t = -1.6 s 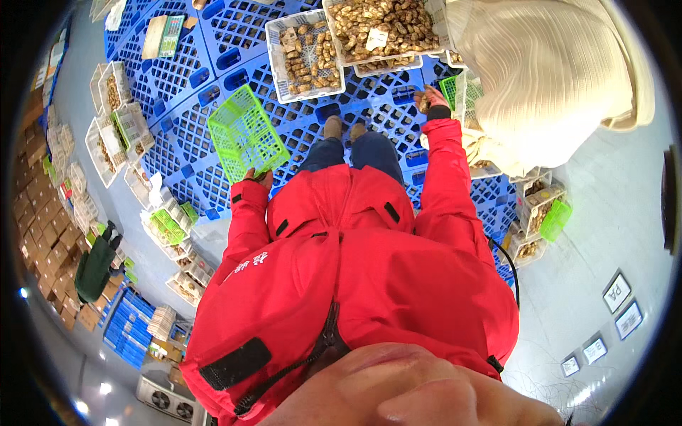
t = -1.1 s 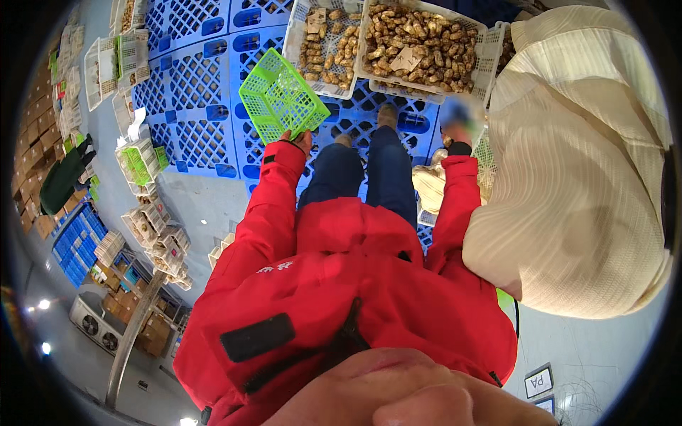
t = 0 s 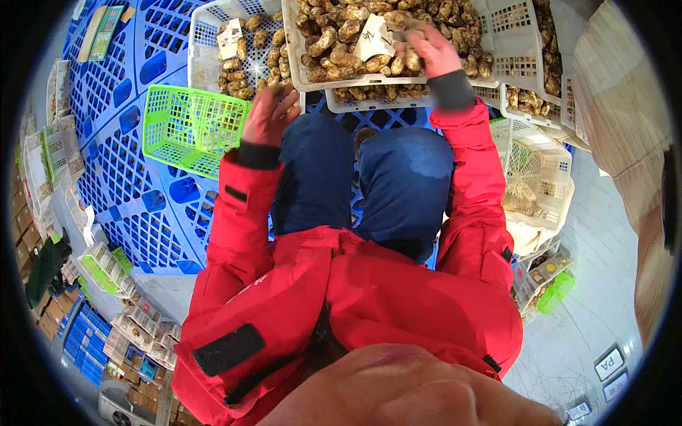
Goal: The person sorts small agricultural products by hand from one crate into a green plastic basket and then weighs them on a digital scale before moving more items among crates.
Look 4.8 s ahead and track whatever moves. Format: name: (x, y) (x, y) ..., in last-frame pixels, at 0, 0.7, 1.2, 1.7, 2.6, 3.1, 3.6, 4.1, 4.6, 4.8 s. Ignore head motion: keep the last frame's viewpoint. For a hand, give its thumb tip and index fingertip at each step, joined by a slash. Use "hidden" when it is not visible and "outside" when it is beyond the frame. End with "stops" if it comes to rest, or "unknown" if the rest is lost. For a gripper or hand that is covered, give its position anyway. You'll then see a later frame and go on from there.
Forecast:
green plastic basket: (196, 130) (196, 130) (196, 130) (196, 130) (215, 111) (233, 95) (233, 98) (231, 103) (215, 118) (228, 113)
brown matsutake mushroom: hidden (330, 87) (258, 131) hidden hidden hidden hidden hidden hidden hidden
brown matsutake mushroom: hidden hidden hidden hidden hidden hidden (339, 2) (219, 103) (237, 128) (256, 124)
brown matsutake mushroom: hidden hidden hidden hidden hidden hidden hidden (371, 4) (208, 88) (217, 67)
left hand: (266, 94)/(280, 84) (319, 63)/(331, 53) (245, 104)/(260, 100) (162, 183)/(167, 188) (189, 145)/(190, 141) (195, 133)/(198, 130) (195, 135)/(197, 130) (201, 137)/(204, 133) (196, 155)/(198, 148) (204, 143)/(208, 141)
right hand: (412, 36)/(406, 23) (407, 27)/(404, 11) (429, 22)/(434, 7) (437, 27)/(428, 9) (451, 8)/(448, 1) outside (368, 0)/outside (375, 2)/outside outside outside

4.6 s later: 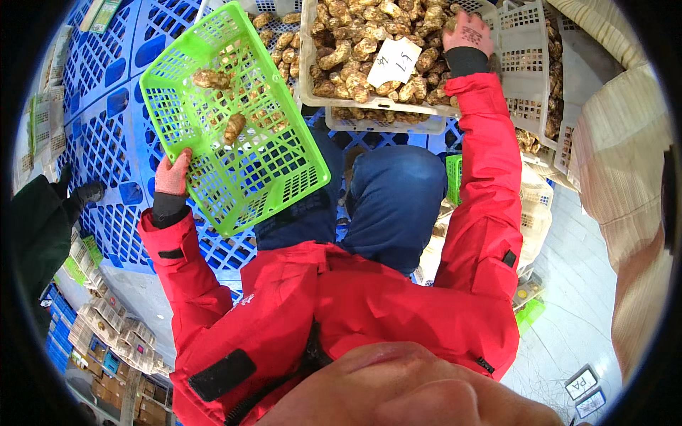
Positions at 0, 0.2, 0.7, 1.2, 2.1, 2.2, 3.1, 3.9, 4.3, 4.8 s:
green plastic basket: (234, 119) (253, 118) (245, 123) (247, 119) (238, 137) (237, 137) (244, 126) (241, 129) (237, 130) (242, 127)
white and brown cardboard label: (394, 62) (394, 62) (394, 62) (394, 62) (394, 62) (394, 62) (394, 62) (394, 62) (377, 17) (401, 20)
brown matsutake mushroom: (234, 128) (255, 128) (266, 127) (261, 122) (279, 137) (273, 134) (263, 122) (259, 130) (263, 126) (268, 124)
brown matsutake mushroom: (212, 79) (226, 58) (234, 45) (237, 41) (233, 59) (227, 62) (228, 57) (226, 64) (230, 61) (236, 56)
brown matsutake mushroom: hidden hidden (370, 27) (217, 100) (223, 121) (227, 115) (226, 108) (222, 115) (223, 109) (227, 103)
brown matsutake mushroom: hidden hidden hidden (341, 5) (227, 76) (223, 80) (223, 78) (221, 84) (226, 80) (230, 73)
brown matsutake mushroom: hidden hidden hidden hidden (231, 98) (212, 137) (236, 125) (234, 132) (239, 124) (240, 122)
brown matsutake mushroom: hidden hidden hidden hidden (331, 48) (333, 46) (250, 152) (247, 158) (251, 155) (252, 151)
brown matsutake mushroom: hidden hidden hidden hidden hidden hidden (368, 50) (347, 45) (195, 76) (198, 71)
brown matsutake mushroom: hidden hidden hidden hidden hidden hidden hidden hidden (404, 22) (251, 92)
left hand: (186, 149)/(190, 143) (198, 139)/(202, 136) (200, 137)/(204, 135) (203, 133)/(205, 131) (205, 143)/(209, 142) (201, 147)/(206, 146) (205, 143)/(205, 140) (201, 149)/(201, 148) (205, 146)/(206, 143) (206, 141)/(208, 139)
right hand: (455, 23)/(466, 10) (394, 11)/outside (377, 36)/(378, 12) (344, 6)/outside (339, 50)/(336, 29) (344, 51)/(339, 36) (389, 57)/(376, 38) (388, 31)/(372, 18) (401, 25)/(403, 10) (411, 55)/(408, 38)

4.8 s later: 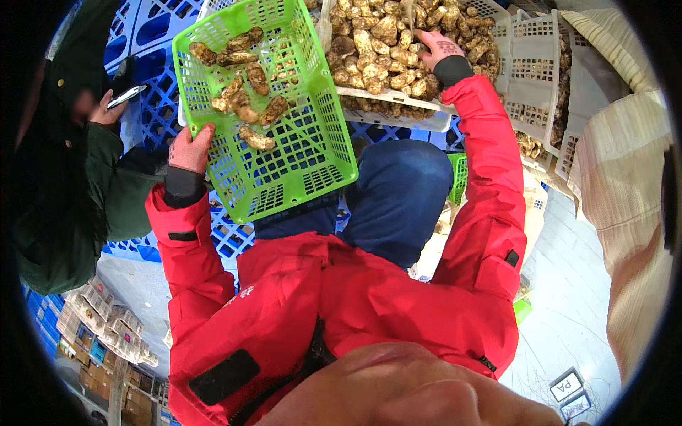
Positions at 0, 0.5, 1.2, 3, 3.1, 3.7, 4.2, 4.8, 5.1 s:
green plastic basket: (264, 108) (262, 107) (258, 112) (196, 111) (196, 110) (215, 95) (245, 91) (254, 98) (260, 99)
white and brown cardboard label: (410, 15) (455, 17) stops
brown matsutake mushroom: (273, 111) (271, 111) (269, 116) (211, 107) (211, 106) (223, 86) (263, 94) (269, 102) (272, 98)
brown matsutake mushroom: (231, 88) (228, 90) (224, 100) hidden hidden hidden hidden hidden hidden
brown matsutake mushroom: (244, 108) (243, 107) (242, 115) (186, 115) (186, 115) (202, 95) (229, 95) (237, 101) (243, 98)
brown matsutake mushroom: (256, 138) (256, 138) (255, 140) (202, 130) (202, 129) (219, 112) (243, 117) (251, 126) (255, 122)
brown matsutake mushroom: (202, 53) (198, 56) (196, 66) (142, 94) (142, 92) (155, 70) (178, 47) (189, 48) (194, 38)
brown matsutake mushroom: (420, 48) (265, 63) (277, 48) (200, 52) (201, 50) (222, 23) (264, 18) (277, 27) (287, 22)
brown matsutake mushroom: hidden hidden hidden hidden hidden hidden hidden (450, 39) (253, 69)
left hand: (209, 126)/(210, 125) (206, 129)/(207, 129) (202, 136)/(203, 133) (155, 142)/(157, 139) (156, 141)/(159, 138) (166, 125)/(169, 125) (186, 119)/(189, 113) (196, 120)/(201, 116) (199, 117)/(202, 116)
right hand: (419, 50)/(417, 32) (352, 19)/(357, 4) (374, 21)/(371, 2) (478, 246)/(479, 250) (479, 247)/(480, 251) (491, 124)/(493, 114) (431, 65)/(435, 43) (453, 48)/(462, 39) (396, 41)/(397, 17)

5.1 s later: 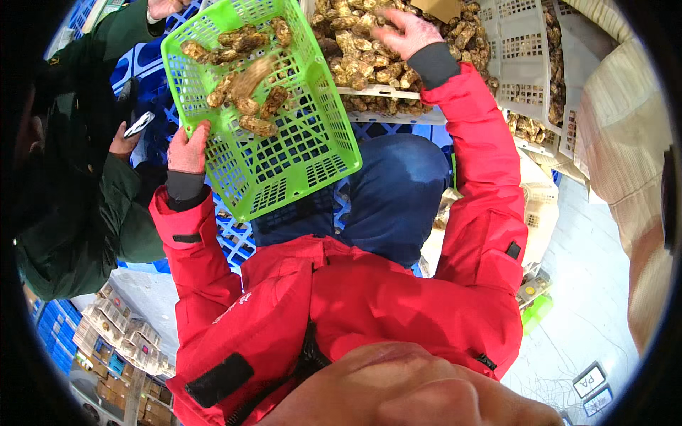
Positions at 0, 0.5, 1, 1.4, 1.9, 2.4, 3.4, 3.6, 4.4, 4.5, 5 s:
brown matsutake mushroom: (196, 51) (203, 46) (196, 54) (197, 52) (194, 51) (194, 53) (192, 51) (188, 59) (193, 53) (187, 59) (187, 63)
brown matsutake mushroom: (280, 31) (289, 28) (280, 34) (281, 33) (274, 27) (273, 31) (271, 29) (263, 38) (271, 34) (264, 38) (261, 40)
brown matsutake mushroom: (253, 77) (221, 106) (215, 111) (216, 110) hidden hidden hidden hidden hidden hidden hidden
brown matsutake mushroom: hidden (277, 49) (246, 64) (248, 61) hidden hidden hidden hidden hidden hidden hidden
brown matsutake mushroom: hidden hidden (359, 20) (243, 74) (240, 67) (239, 70) hidden hidden hidden hidden hidden
brown matsutake mushroom: hidden hidden hidden hidden hidden (397, 30) (267, 77) (273, 76) (279, 73) (273, 76) (270, 78)
brown matsutake mushroom: hidden hidden hidden hidden hidden hidden (241, 62) (267, 61) (274, 58) (268, 62) (264, 64)
brown matsutake mushroom: hidden hidden hidden hidden hidden hidden hidden (410, 17) (249, 115) (223, 131) (221, 115)
brown matsutake mushroom: hidden hidden hidden hidden hidden hidden hidden hidden hidden (376, 25) (264, 139)
right hand: (383, 38)/(383, 15) (404, 43)/(407, 30) (378, 34)/(371, 16) (384, 13)/outside (370, 45)/(372, 26) (390, 36)/(389, 27) (393, 22)/(397, 6) (407, 16)/(407, 7) (376, 17)/(384, 3) (376, 25)/(385, 11) (405, 19)/(405, 4)

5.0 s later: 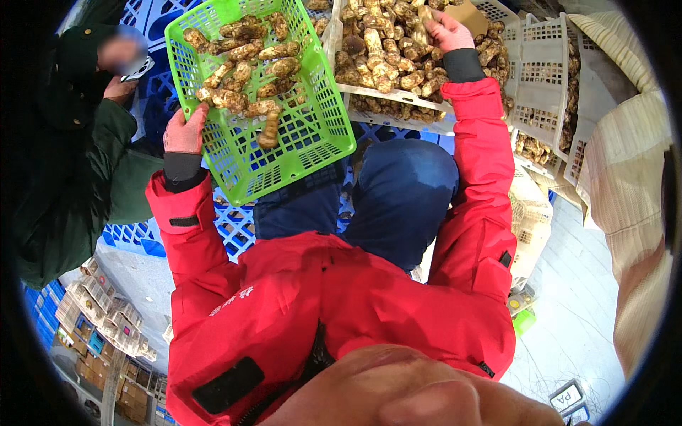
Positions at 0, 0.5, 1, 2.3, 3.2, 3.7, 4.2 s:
green plastic basket: (260, 94) (263, 92) (261, 88) (259, 85) (252, 76) (265, 78) (261, 80)
brown matsutake mushroom: (262, 108) (267, 107) (273, 111) (281, 119) (281, 94) (292, 105) (287, 110)
brown matsutake mushroom: (270, 130) (312, 109) (311, 106) (310, 98) hidden hidden hidden
brown matsutake mushroom: (427, 18) (395, 9) (249, 145) (253, 144) hidden hidden hidden
brown matsutake mushroom: hidden hidden hidden (300, 134) (305, 107) (313, 126) (306, 132)
brown matsutake mushroom: hidden hidden hidden hidden hidden (489, 50) (371, 32)
right hand: (431, 25)/(432, 10) (394, 17)/(390, 2) (376, 7)/outside (391, 38)/(391, 11) (509, 68)/(513, 63) (483, 53)/(503, 45) (398, 54)/(399, 12)

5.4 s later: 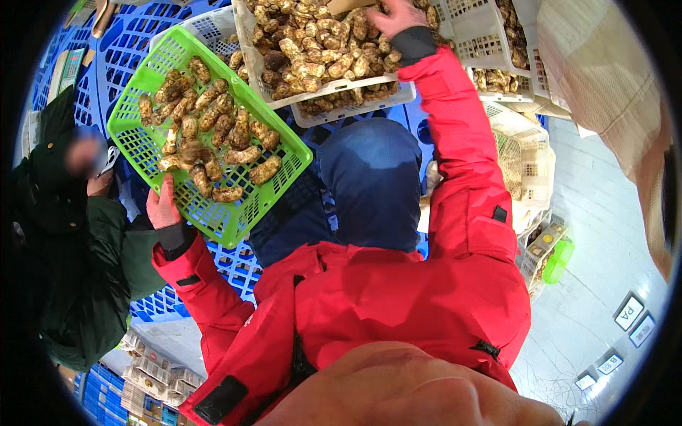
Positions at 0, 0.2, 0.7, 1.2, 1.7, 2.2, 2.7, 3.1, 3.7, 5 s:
brown matsutake mushroom: hidden hidden (397, 3) (246, 55) hidden hidden hidden hidden hidden hidden
brown matsutake mushroom: hidden hidden hidden hidden hidden (346, 26) (276, 56) hidden hidden hidden
right hand: (373, 21)/(381, 0) (421, 27)/(428, 16) (389, 2)/outside (359, 16)/outside (314, 24)/outside (353, 20)/(340, 7) (309, 27)/(293, 8) (351, 40)/(337, 29) (368, 26)/(348, 8) (355, 46)/(351, 23)

